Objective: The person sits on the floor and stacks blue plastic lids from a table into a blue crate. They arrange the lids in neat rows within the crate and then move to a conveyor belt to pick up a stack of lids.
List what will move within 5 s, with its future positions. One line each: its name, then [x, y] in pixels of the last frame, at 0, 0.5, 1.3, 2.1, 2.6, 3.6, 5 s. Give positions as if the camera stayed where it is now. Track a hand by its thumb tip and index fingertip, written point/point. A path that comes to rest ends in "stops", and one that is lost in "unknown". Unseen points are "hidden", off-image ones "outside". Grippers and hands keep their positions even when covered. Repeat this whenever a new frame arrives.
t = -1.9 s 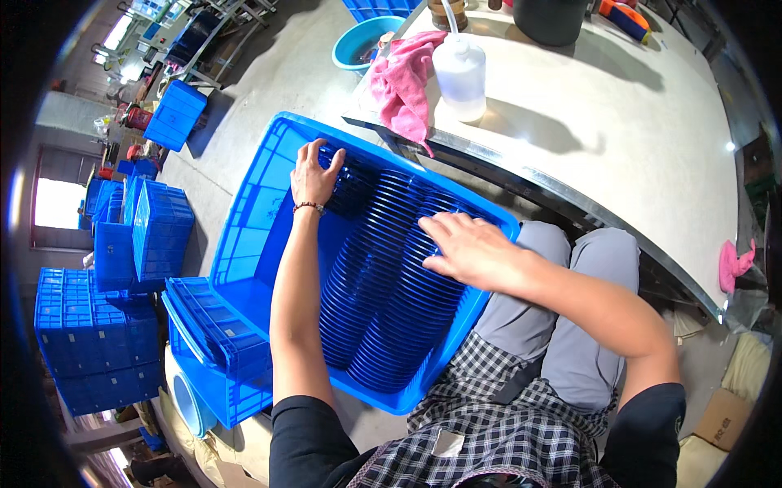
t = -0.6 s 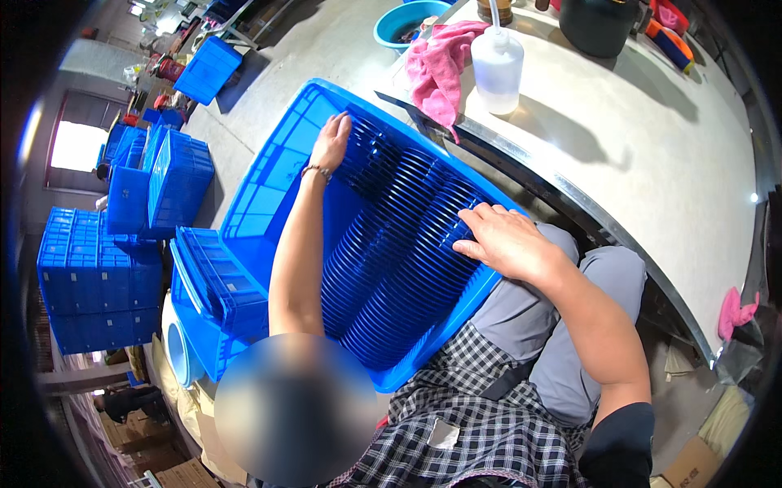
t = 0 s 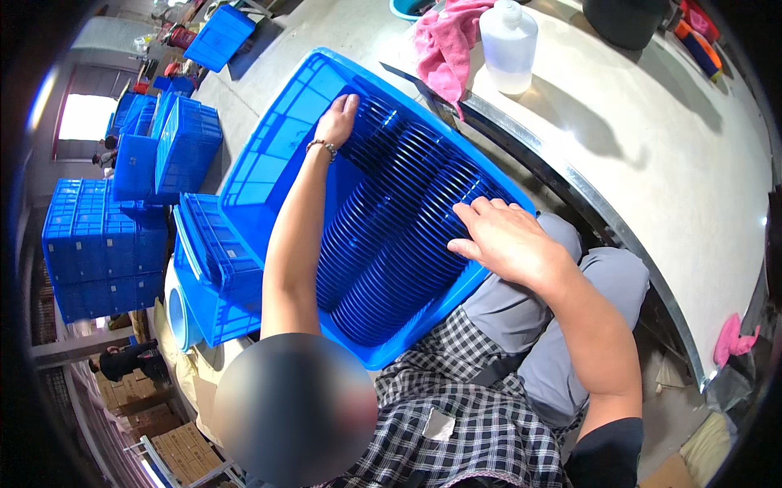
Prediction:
single blue plastic lid: hidden hidden [354, 150] [345, 159] [417, 117] [414, 121] hidden
left hand: [359, 96]/[352, 96] [371, 89]/[364, 94] [343, 153]/[346, 145] [298, 166]/[315, 154] [367, 107]/[388, 96] [367, 148]/[370, 133] [347, 141]/[346, 135]
right hand: [457, 245]/[467, 211] [454, 256]/[464, 226] [456, 252]/[464, 220] [427, 203]/[425, 176] [443, 152]/[446, 129] [454, 128]/[454, 117] [403, 141]/[407, 125]

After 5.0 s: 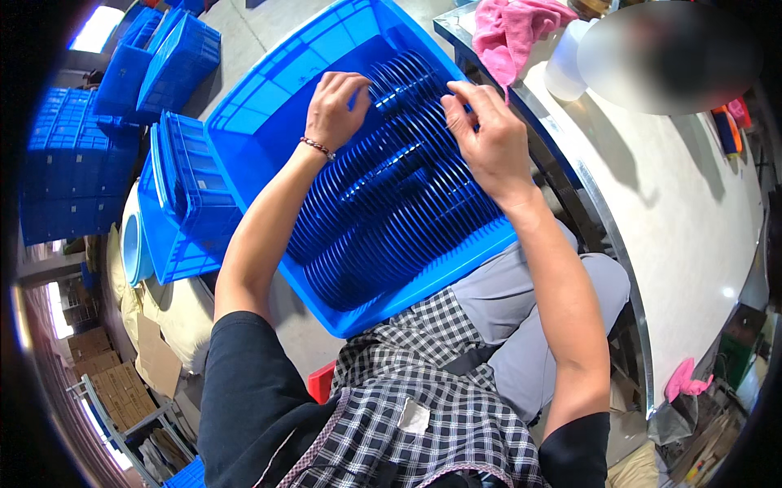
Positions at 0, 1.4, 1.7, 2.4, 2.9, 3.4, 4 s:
left hand: [367, 88]/[369, 82] [361, 54]/[371, 61] [327, 94]/[332, 90] [482, 331]/[496, 324] [536, 281]/[551, 282] [492, 274]/[501, 274] [547, 357]/[539, 344]
right hand: [446, 103]/[453, 89] [514, 97]/[512, 107] [526, 107]/[525, 116] [611, 314]/[619, 309] [583, 428]/[587, 428] [566, 457]/[573, 454] [503, 439]/[511, 432]

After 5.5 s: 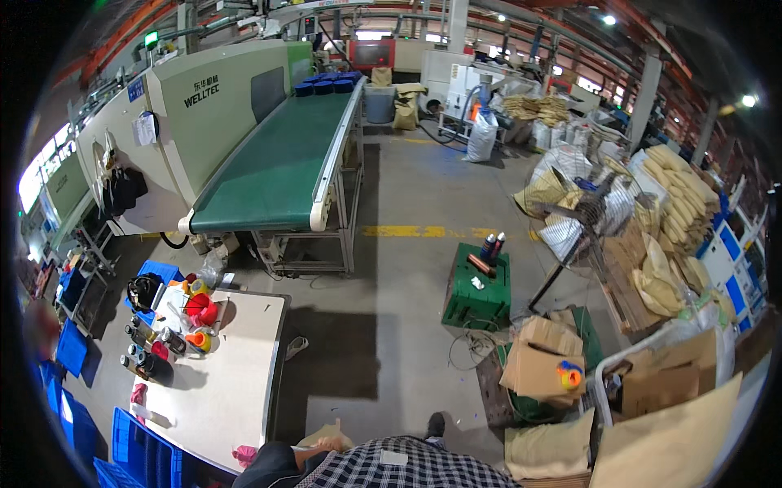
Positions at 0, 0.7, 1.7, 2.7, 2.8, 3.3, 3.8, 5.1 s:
stack of blue plastic lids: [343, 85] [343, 85] [343, 85] [343, 85] [343, 85] [343, 85] [346, 86] [327, 79]
left hand: [350, 430]/[349, 431] [370, 386]/[370, 392] [370, 287]/[370, 295] [376, 142]/[375, 146] [372, 121]/[372, 124] [345, 97]/[342, 100] [335, 90]/[333, 93] [319, 78]/[315, 82]
right hand: [444, 449]/[448, 454] [411, 305]/[418, 307] [437, 237]/[443, 240] [395, 156]/[394, 158] [392, 149]/[391, 151] [381, 105]/[379, 107] [361, 81]/[356, 85] [324, 80]/[322, 83]

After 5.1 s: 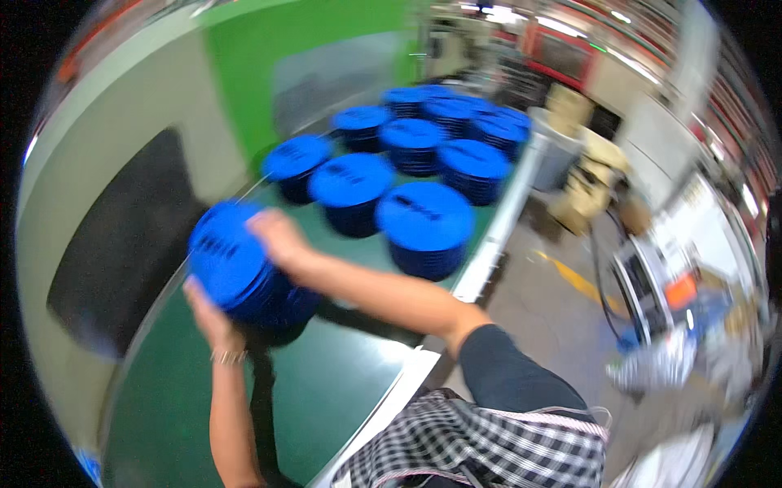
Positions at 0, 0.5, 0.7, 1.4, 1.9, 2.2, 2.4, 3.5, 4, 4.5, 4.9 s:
stack of blue plastic lids: [241, 262] [242, 263] [240, 261] [276, 243] [184, 166] [193, 180] [195, 181] [207, 181] [187, 207] [101, 320] hidden
stack of blue plastic lids: [286, 305] [286, 305] [273, 307] [295, 298] [197, 224] [212, 223] [214, 225] [229, 226] [222, 247] [151, 374] hidden
stack of blue plastic lids: [224, 236] [224, 236] [224, 236] [224, 236] [224, 236] [224, 236] [224, 236] [248, 261] [246, 280] [189, 387] outside
left hand: [200, 253]/[215, 240] [187, 286]/[205, 264] [190, 286]/[202, 270] [223, 290]/[237, 266] [137, 207]/[165, 191] [153, 216]/[175, 203] [162, 219]/[181, 210] [187, 242]/[202, 229] [182, 274]/[195, 249] [130, 404]/[132, 374] unknown
right hand: [285, 201]/[283, 206] [269, 206]/[259, 213] [282, 197]/[266, 213] [326, 212]/[303, 212] [239, 134]/[220, 147] [235, 151]/[223, 160] [240, 155]/[228, 165] [264, 181]/[252, 197] [249, 201]/[236, 215] [161, 296]/[153, 313] [131, 470]/[131, 461]

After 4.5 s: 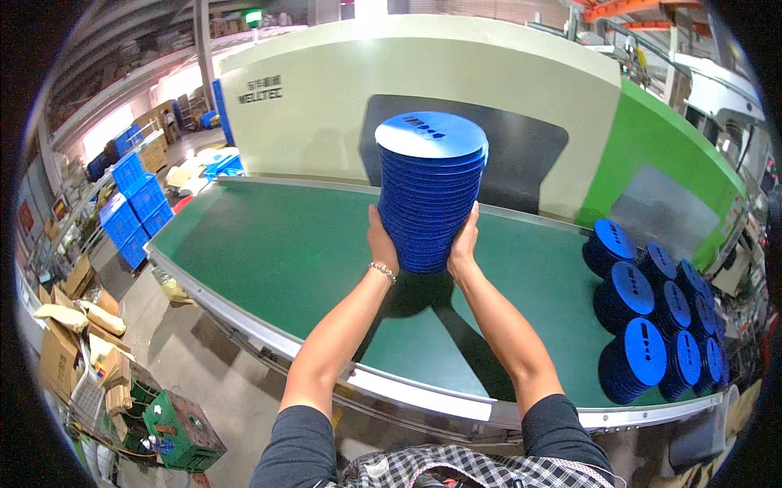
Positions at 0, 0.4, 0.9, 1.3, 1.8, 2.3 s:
stack of blue plastic lids: [431, 161] [266, 180] [136, 264] [109, 307] [107, 295] [104, 269]
stack of blue plastic lids: [426, 220] [270, 244] [157, 303] [136, 338] hidden hidden
stack of blue plastic lids: [423, 255] [226, 294] [155, 325] [142, 346] hidden hidden
left hand: [370, 207]/[390, 203] [218, 245]/[240, 232] [124, 316]/[131, 301] [107, 344]/[109, 333] [105, 328]/[109, 323] [102, 295]/[105, 293]
right hand: [478, 203]/[451, 202] [312, 216]/[308, 216] [161, 271]/[164, 268] [130, 297]/[127, 306] [119, 282]/[118, 288] [113, 254]/[114, 258]

